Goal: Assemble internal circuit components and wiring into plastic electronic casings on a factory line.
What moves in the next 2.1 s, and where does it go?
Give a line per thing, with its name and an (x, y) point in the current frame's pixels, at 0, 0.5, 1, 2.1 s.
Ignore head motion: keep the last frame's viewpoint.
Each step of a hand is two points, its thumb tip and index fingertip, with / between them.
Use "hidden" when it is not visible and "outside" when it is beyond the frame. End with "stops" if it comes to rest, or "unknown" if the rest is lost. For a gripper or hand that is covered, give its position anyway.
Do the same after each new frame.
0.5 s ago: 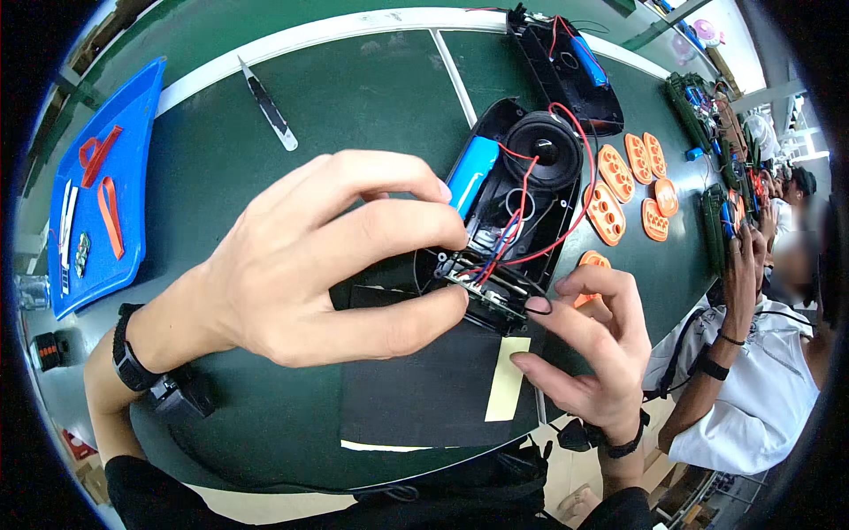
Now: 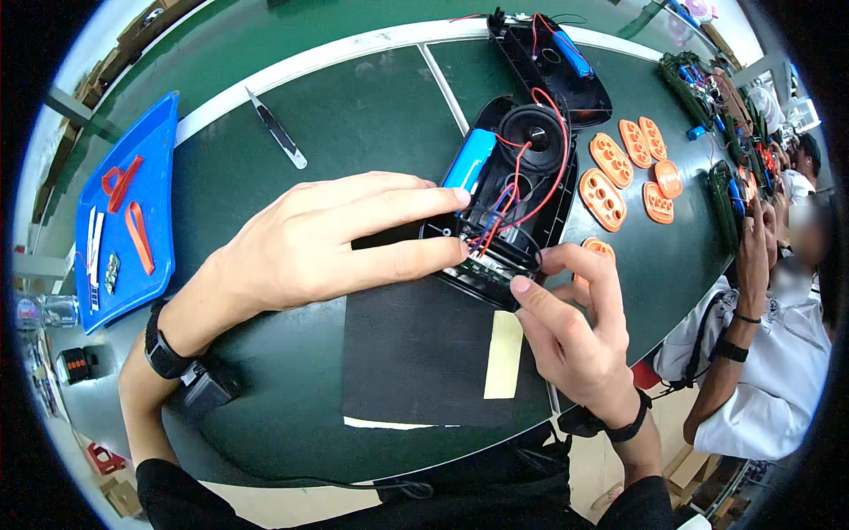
black plastic casing with speaker and blue battery: (509, 203) (532, 193) (545, 195) (513, 223)
green circuit board with wires: (490, 269) (510, 241) (540, 246) hidden
left hand: (400, 270)/(438, 246) (450, 260)/(484, 203) (483, 289)/(515, 209) (437, 311)/(489, 257)
right hand: (521, 306)/(508, 284) (525, 300)/(547, 247) (511, 294)/(579, 225) (500, 322)/(497, 296)

